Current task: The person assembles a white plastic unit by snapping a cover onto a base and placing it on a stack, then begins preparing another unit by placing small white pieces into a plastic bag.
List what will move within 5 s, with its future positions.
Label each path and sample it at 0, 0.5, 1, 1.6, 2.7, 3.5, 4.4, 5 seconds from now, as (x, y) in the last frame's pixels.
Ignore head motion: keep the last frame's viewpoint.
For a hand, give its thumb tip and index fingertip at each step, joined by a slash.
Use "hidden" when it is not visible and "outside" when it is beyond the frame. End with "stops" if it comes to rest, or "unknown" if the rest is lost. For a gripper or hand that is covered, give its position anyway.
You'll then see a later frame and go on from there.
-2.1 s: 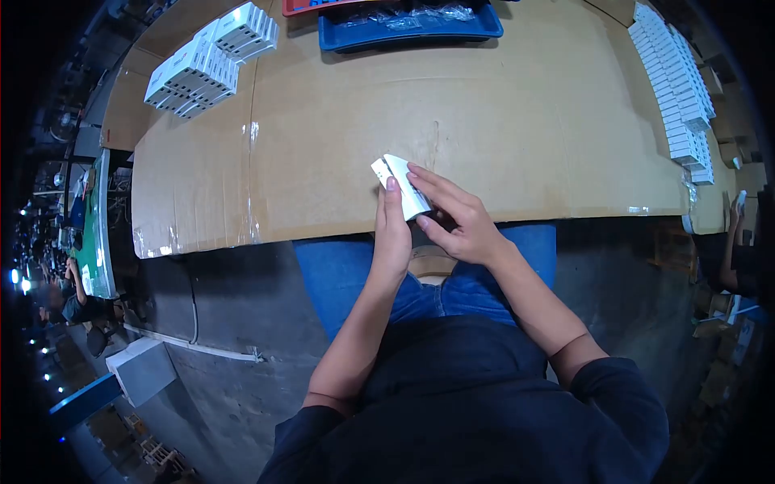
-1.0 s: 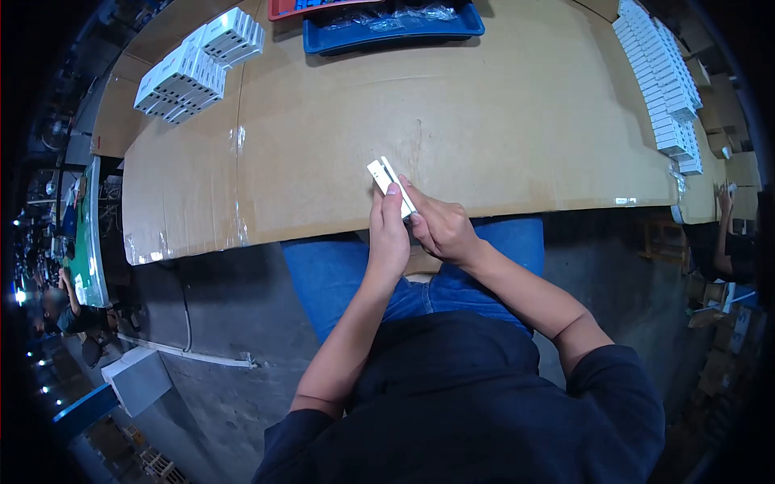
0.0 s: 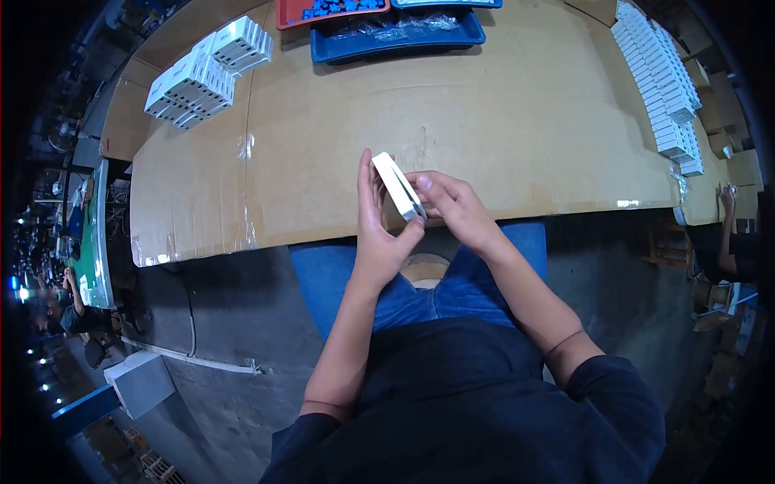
white square plastic base: (394, 186) (377, 180) (382, 184) (374, 189) (382, 219) (392, 186) (404, 213) (390, 197)
white square plastic cover: (406, 184) (394, 183) (396, 184) (390, 189) (392, 211) (404, 182) (425, 213) (403, 193)
left hand: (415, 218)/(368, 153) (379, 200)/(372, 146) (372, 212)/(375, 152) (370, 211)/(360, 149) (390, 254)/(368, 177) (393, 229)/(353, 153) (383, 186)/(431, 181) (396, 191)/(393, 165)
right hand: (418, 182)/(405, 181) (402, 224)/(400, 167) (402, 227)/(401, 177) (412, 213)/(402, 171) (387, 231)/(391, 179) (415, 189)/(396, 170) (409, 259)/(414, 182) (437, 187)/(410, 155)

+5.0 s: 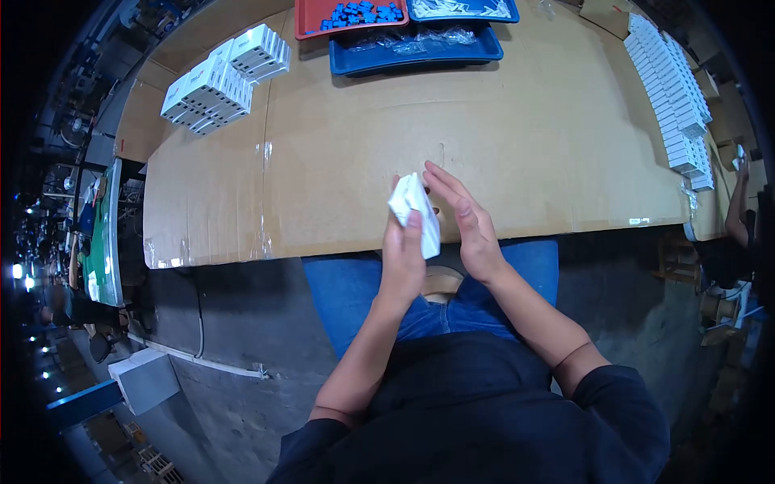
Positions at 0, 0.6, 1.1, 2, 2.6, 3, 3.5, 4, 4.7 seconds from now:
white square plastic base: (409, 215) (401, 207) (404, 207) (414, 196) (391, 198) (395, 202) (394, 206) (400, 209) (391, 239)
white square plastic cover: (423, 212) (414, 204) (415, 204) (425, 195) (407, 200) (408, 202) (405, 206) (411, 208) (400, 232)
left hand: (417, 210)/(413, 183) (393, 195)/(416, 193) (398, 195)/(422, 200) (432, 228)/(388, 162) (372, 214)/(376, 161) (381, 225)/(389, 167) (380, 225)/(388, 174) (415, 238)/(376, 171) (392, 269)/(377, 199)
right hand: (458, 209)/(431, 174) (425, 234)/(422, 198) (432, 229)/(424, 201) (437, 200)/(425, 192) (408, 236)/(411, 190) (414, 237)/(417, 193) (416, 234)/(415, 198) (423, 207)/(405, 196) (398, 244)/(399, 204)

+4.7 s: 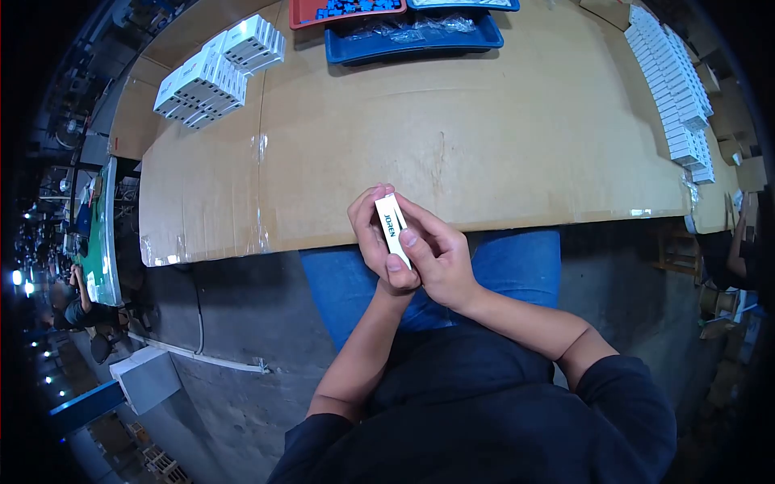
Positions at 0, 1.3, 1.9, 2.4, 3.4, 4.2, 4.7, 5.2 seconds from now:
white square plastic base: (391, 230) (404, 227) (377, 206) (388, 202) (397, 199) (386, 197) (382, 204) (394, 211)
white square plastic cover: (401, 223) (426, 228) (399, 203) (402, 200) (406, 194) (398, 197) (397, 203) (404, 205)
left hand: (393, 262)/(376, 189) (388, 200)/(430, 190) (371, 199)/(400, 184) (386, 196)/(404, 192) (422, 227)/(368, 164) (375, 218)/(376, 165) (375, 227)/(370, 170) (415, 234)/(368, 171)
right hand: (399, 236)/(399, 194) (419, 266)/(418, 200) (425, 221)/(414, 176) (417, 229)/(410, 191) (414, 201)/(403, 190) (404, 236)/(403, 194) (407, 233)/(399, 196) (400, 214)/(400, 184)

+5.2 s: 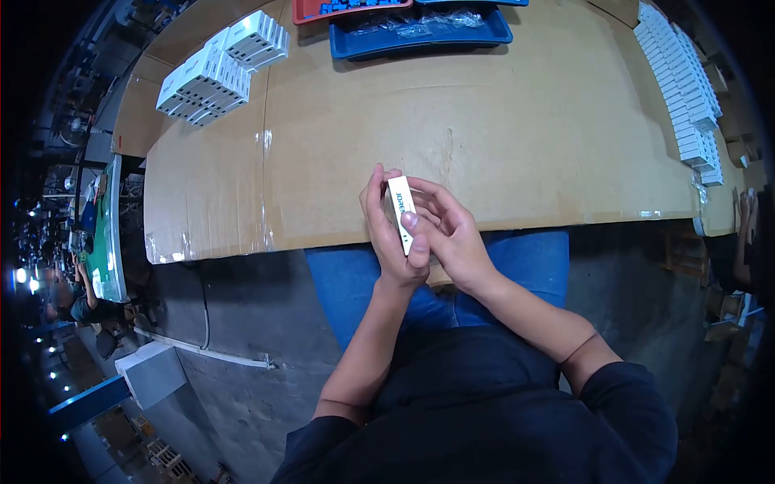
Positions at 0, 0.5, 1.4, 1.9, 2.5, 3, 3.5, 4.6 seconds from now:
white square plastic base: (401, 212) (393, 227) (372, 204) (410, 213) (419, 201) (402, 194) (409, 197) (405, 199)
white square plastic cover: (411, 206) (403, 218) (393, 201) (432, 214) (431, 193) (416, 192) (418, 191) (416, 198)
left hand: (422, 236)/(374, 170) (399, 253)/(379, 187) (372, 216)/(372, 169) (396, 192)/(439, 183) (426, 201)/(428, 178) (399, 188)/(419, 180) (402, 190)/(425, 188) (410, 208)/(401, 163)
right hand: (407, 215)/(407, 184) (402, 234)/(400, 194) (423, 210)/(412, 181) (423, 254)/(417, 189) (447, 192)/(421, 164) (428, 223)/(422, 183) (430, 222)/(427, 188) (425, 226)/(419, 182)

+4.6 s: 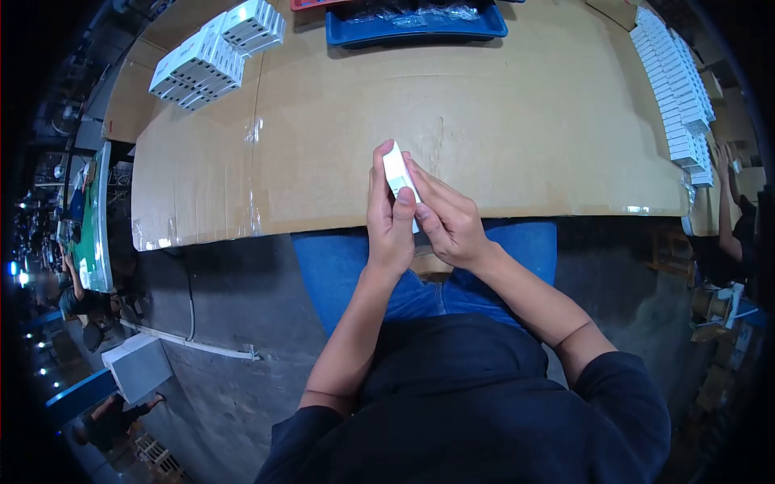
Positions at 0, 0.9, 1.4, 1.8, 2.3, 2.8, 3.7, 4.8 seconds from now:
white square plastic base: (396, 180) (390, 188) (384, 182) (405, 185) (406, 195) (399, 190) (378, 207) (386, 154)
white square plastic cover: (407, 179) (402, 184) (395, 181) (422, 188) (422, 199) (411, 183) (389, 201) (463, 131)
left hand: (401, 187)/(392, 145) (374, 175)/(382, 143) (381, 185)/(359, 143) (377, 174)/(413, 160) (393, 178)/(428, 173) (388, 181)/(398, 152) (373, 236)/(367, 168) (387, 156)/(361, 127)
right hand: (415, 208)/(410, 164) (420, 187)/(407, 161) (404, 218)/(402, 174) (414, 217)/(423, 148) (417, 240)/(416, 165) (432, 175)/(423, 146) (390, 220)/(389, 177) (485, 132)/(489, 111)

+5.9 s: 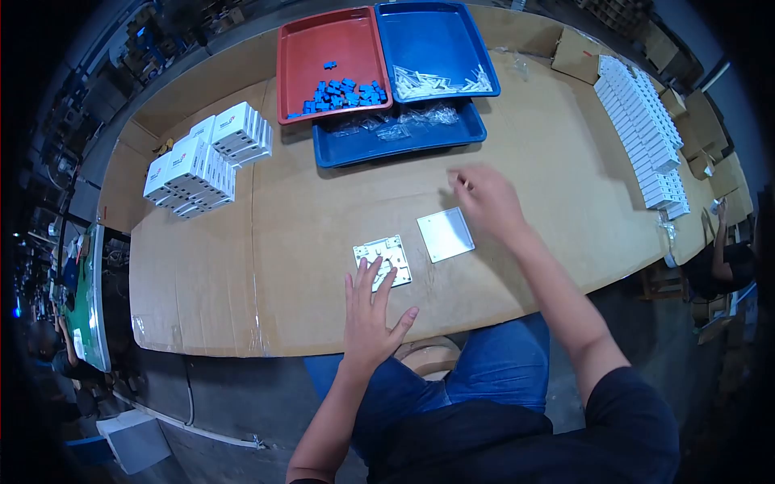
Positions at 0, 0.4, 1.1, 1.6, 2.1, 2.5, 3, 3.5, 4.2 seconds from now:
small clear plastic bag: hidden hidden (430, 261) (436, 282) (444, 287) (441, 290) (454, 280) (427, 271) (422, 269)
left hand: (415, 308)/(396, 272) (404, 306)/(386, 277) (415, 257)/(427, 247) (405, 285)/(415, 273) (411, 292)/(423, 280) (408, 293)/(421, 279) (435, 296)/(438, 290) (434, 297)/(429, 292) (436, 296)/(431, 290)
right hand: (454, 187)/(454, 181) (423, 116)/(425, 115) (452, 260)/(448, 273) (452, 271)/(444, 265) (466, 263)/(451, 276) (461, 271)/(443, 275) (477, 258)/(458, 270) (441, 296)/(439, 283) (442, 288)/(436, 279)

